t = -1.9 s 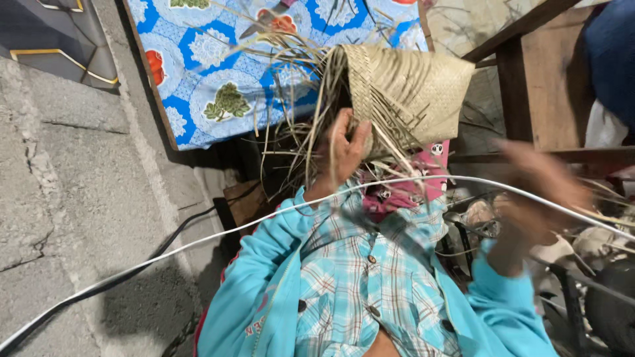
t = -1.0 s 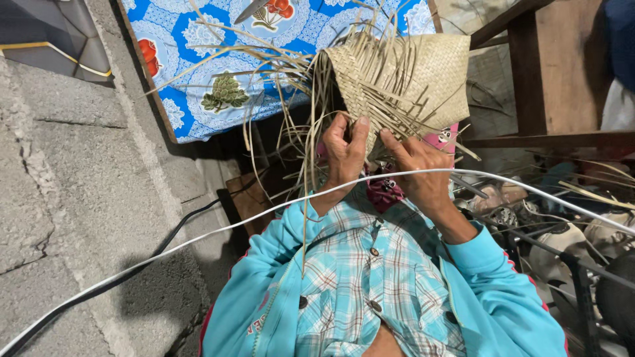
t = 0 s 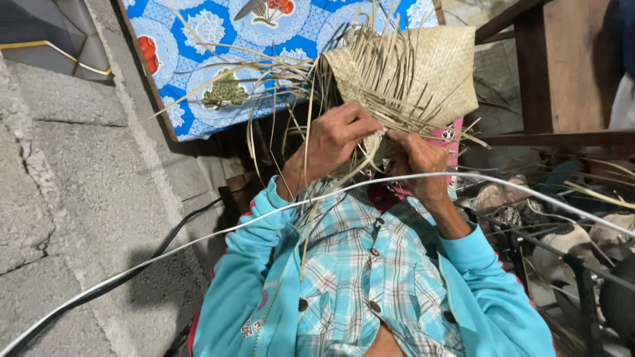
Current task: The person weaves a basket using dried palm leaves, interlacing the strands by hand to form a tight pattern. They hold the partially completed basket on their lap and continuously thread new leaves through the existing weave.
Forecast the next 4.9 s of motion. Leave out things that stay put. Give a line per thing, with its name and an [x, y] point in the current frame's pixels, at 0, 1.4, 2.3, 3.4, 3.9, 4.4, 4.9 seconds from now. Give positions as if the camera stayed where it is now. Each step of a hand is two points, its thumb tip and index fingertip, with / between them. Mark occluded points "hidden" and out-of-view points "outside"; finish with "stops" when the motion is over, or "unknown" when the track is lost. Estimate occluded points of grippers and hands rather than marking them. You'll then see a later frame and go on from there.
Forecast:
partially woven palm leaf basket: [399, 85] [391, 83] [395, 84] [405, 105] [407, 118] [398, 89] [381, 88]
left hand: [369, 135]/[376, 126] [362, 136]/[360, 135] [367, 136]/[364, 134] [372, 153]/[363, 148] [377, 177]/[353, 152] [376, 140]/[375, 136] [366, 130]/[363, 122]
right hand: [396, 147]/[393, 134] [395, 144]/[389, 132] [390, 140]/[395, 140] [398, 176]/[389, 152] [404, 198]/[390, 164] [413, 176]/[397, 156] [459, 195]/[449, 172]

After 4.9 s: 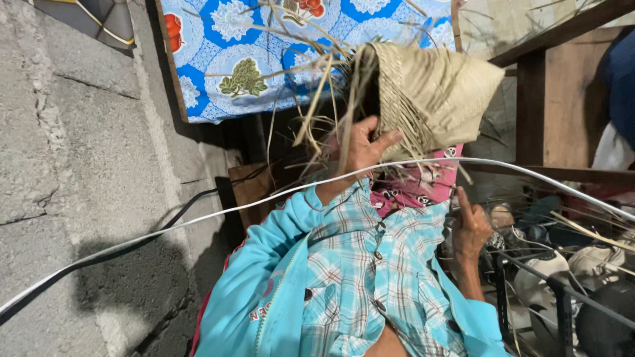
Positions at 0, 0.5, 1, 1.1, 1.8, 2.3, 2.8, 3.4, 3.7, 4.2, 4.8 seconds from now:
partially woven palm leaf basket: [422, 97] [423, 102] [430, 113] [431, 114] [434, 111] [435, 111] [437, 110] [426, 116] [424, 116] stops
left hand: [401, 134]/[397, 128] [385, 116]/[385, 134] [399, 130]/[395, 144] [399, 131]/[398, 142] [402, 135]/[396, 146] [404, 136]/[395, 148] [404, 134]/[397, 151] [401, 144]/[398, 152] [402, 147]/[410, 147] [399, 146]/[412, 142] [402, 150]/[409, 143]
right hand: [467, 212]/[462, 189] [505, 186]/[509, 167] [425, 171]/[416, 144] [423, 173]/[414, 146] [422, 172]/[415, 146] [416, 170]/[413, 146] [419, 170]/[415, 147] [420, 161]/[420, 152] stops

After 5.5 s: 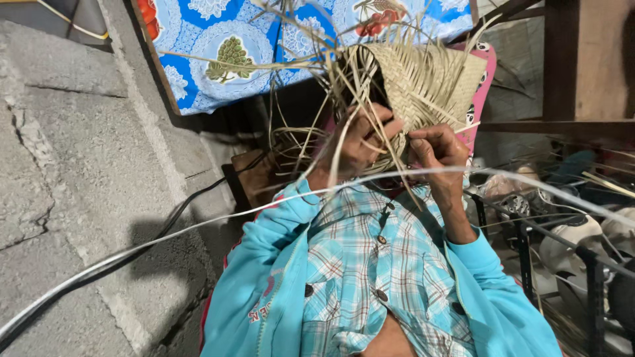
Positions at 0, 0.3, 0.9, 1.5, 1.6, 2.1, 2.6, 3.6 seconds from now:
left hand: [392, 141]/[396, 124] [388, 140]/[404, 127] [361, 90]/[336, 32] [315, 98]/[305, 54] [304, 106]/[296, 64] [375, 132]/[389, 119] [385, 135]/[387, 126] [373, 133]/[373, 133]
right hand: [416, 139]/[415, 135] [416, 140]/[415, 137] [404, 143]/[402, 139] [417, 139]/[417, 134] [415, 139]/[415, 133] [406, 140]/[403, 134] stops

